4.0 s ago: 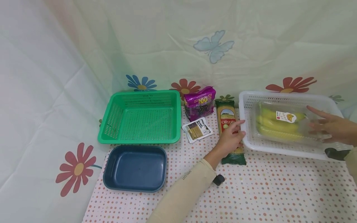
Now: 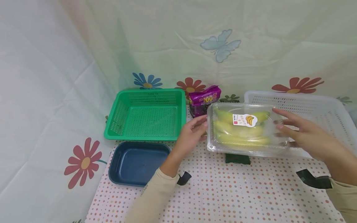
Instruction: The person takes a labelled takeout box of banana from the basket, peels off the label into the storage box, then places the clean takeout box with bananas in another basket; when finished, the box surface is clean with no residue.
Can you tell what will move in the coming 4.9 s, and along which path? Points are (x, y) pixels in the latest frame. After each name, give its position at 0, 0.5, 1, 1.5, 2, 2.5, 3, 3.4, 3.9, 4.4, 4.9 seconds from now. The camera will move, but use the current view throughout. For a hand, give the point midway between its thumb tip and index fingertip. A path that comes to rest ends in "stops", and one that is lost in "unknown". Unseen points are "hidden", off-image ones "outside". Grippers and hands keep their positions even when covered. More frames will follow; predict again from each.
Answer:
clear plastic box of bananas: (247, 128) (223, 133) (214, 145) (212, 158) (211, 167) (208, 164) (207, 165) stops
white banana sticker label: (245, 120) (222, 126) (210, 138) (208, 152) (207, 161) (205, 157) (203, 159) stops
left hand: (216, 120) (199, 125) (190, 138) (189, 150) (188, 158) (188, 157) (186, 158) (185, 158) (186, 158) (186, 159) (190, 155)
right hand: (282, 117) (258, 122) (248, 131) (244, 141) (240, 149) (237, 149) (235, 150) (234, 151) (233, 151) (234, 151) (227, 145)

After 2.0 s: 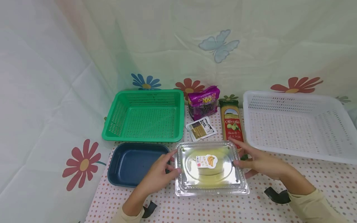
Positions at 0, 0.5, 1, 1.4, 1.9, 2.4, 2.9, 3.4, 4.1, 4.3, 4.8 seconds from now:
left hand: (187, 159) (187, 158) (185, 159) (184, 159) (185, 159) (185, 159) (189, 156) (196, 158) stops
right hand: (239, 150) (236, 150) (234, 150) (233, 152) (233, 151) (233, 151) (226, 146) (204, 153) (201, 158) stops

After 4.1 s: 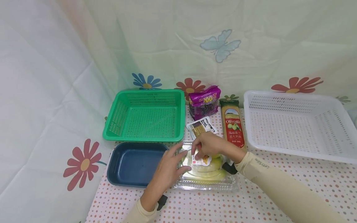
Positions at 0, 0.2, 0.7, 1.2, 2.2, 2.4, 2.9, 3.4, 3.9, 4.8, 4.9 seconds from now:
right hand: (202, 157) (201, 157) (202, 157) (202, 156) (202, 157) (204, 158) (206, 157) (204, 157) (207, 159) (211, 157) (212, 157)

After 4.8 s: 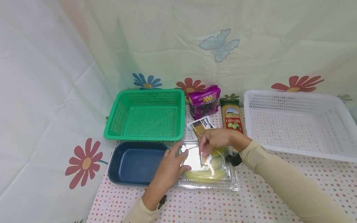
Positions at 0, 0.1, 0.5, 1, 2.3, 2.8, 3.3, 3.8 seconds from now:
white banana sticker label: (206, 159) (206, 159) (207, 158) (207, 155) (194, 151) (181, 148) (164, 147) (151, 147)
left hand: (198, 159) (198, 159) (198, 159) (198, 159) (191, 155) (166, 147) (126, 144) (121, 148)
right hand: (211, 156) (212, 156) (213, 157) (211, 154) (202, 151) (189, 148) (171, 146) (159, 148)

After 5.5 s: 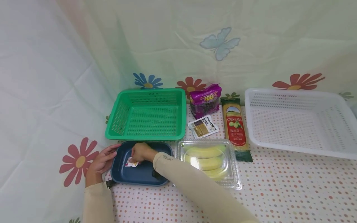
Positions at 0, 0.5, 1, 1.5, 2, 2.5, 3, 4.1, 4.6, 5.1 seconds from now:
white banana sticker label: (132, 163) (133, 165) (127, 167) (124, 166) (123, 165) stops
left hand: (126, 149) (127, 149) (127, 149) (127, 148) (127, 148) (127, 148) (127, 148) (126, 148) (121, 143) (153, 142)
right hand: (139, 161) (139, 164) (133, 164) (130, 164) (128, 162) (130, 162) (132, 163) (141, 162) (172, 149) (209, 138)

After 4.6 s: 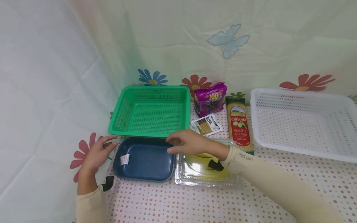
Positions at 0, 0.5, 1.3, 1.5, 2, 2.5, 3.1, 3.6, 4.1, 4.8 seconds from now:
clear plastic box of bananas: (209, 163) (209, 163) (209, 163) (210, 162) (210, 162) (210, 162) (214, 165) (215, 162) (213, 151) (197, 135)
left hand: (125, 139) (156, 138) (193, 158) (194, 161) (194, 159) (196, 160) (197, 162) (196, 156) (191, 144) (175, 128)
right hand: (175, 147) (212, 137) (240, 155) (240, 158) (237, 160) (238, 159) (241, 159) (245, 155) (245, 145) (230, 127)

